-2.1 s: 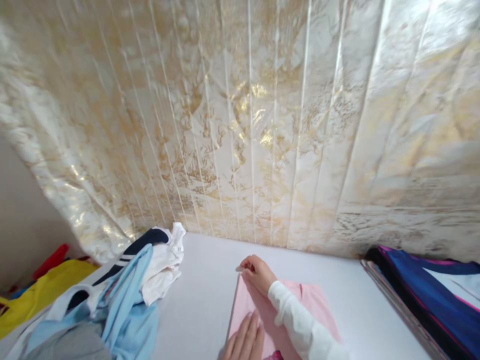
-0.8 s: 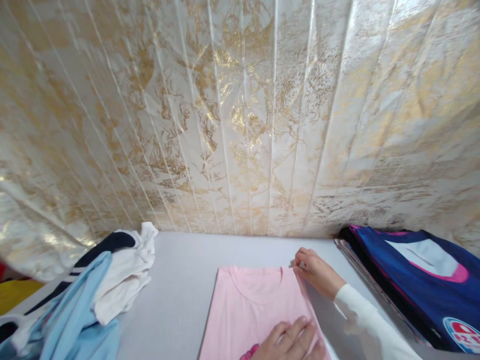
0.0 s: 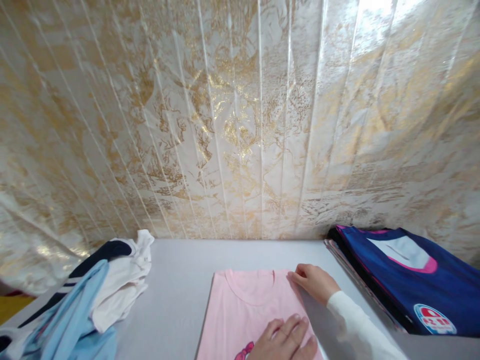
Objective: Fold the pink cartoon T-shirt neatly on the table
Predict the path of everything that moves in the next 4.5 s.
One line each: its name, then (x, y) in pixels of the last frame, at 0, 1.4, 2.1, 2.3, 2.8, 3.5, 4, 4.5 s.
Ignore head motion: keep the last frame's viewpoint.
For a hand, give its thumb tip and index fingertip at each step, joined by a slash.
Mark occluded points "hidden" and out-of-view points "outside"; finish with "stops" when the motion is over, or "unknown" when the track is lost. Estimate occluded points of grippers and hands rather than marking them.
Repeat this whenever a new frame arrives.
left hand: (308, 355)/(313, 338) (205, 354)/(215, 314) outside/(245, 355) (246, 342)/(243, 303) (249, 334)/(246, 292) (247, 315)/(248, 283) (224, 268)/(226, 271) (230, 282)/(232, 263)
right hand: (292, 273)/(298, 285) outside/(264, 308) outside/(265, 338) outside/(255, 325) (262, 341)/(252, 300) (253, 329)/(249, 288) stops

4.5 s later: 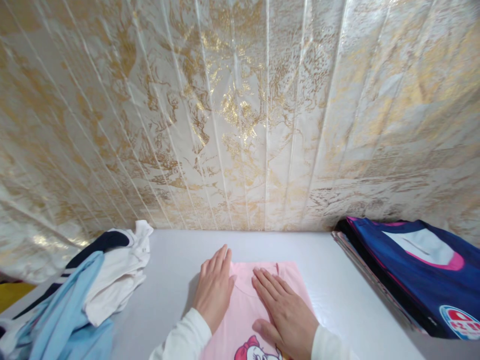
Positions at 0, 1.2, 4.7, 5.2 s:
pink cartoon T-shirt: (251, 320) (255, 319) (272, 331) (273, 330)
left hand: (231, 275)/(232, 256) (302, 350)/(304, 305) (315, 304)/(320, 314) (315, 303)/(320, 313)
right hand: (255, 328)/(250, 281) (295, 262)/(296, 268) unknown

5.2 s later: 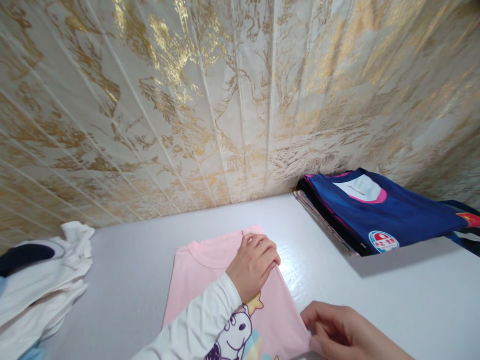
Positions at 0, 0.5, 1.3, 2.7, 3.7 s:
pink cartoon T-shirt: (235, 297) (234, 297) (233, 297) (228, 299) (212, 300)
left hand: (274, 260)/(280, 266) (261, 274)/(276, 276) (257, 266)/(267, 274) (270, 256)/(276, 247) (221, 344)/(214, 301)
right hand: (305, 343)/(311, 349) (311, 345)/outside (301, 341)/(307, 354) unknown

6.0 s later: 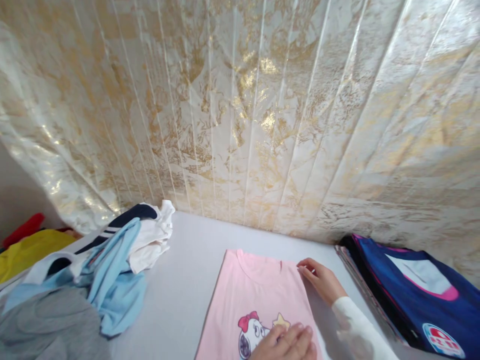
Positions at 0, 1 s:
left hand: (307, 357)/(312, 344) (298, 342)/(303, 327)
right hand: (300, 267)/(298, 271) (295, 289)/(285, 271)

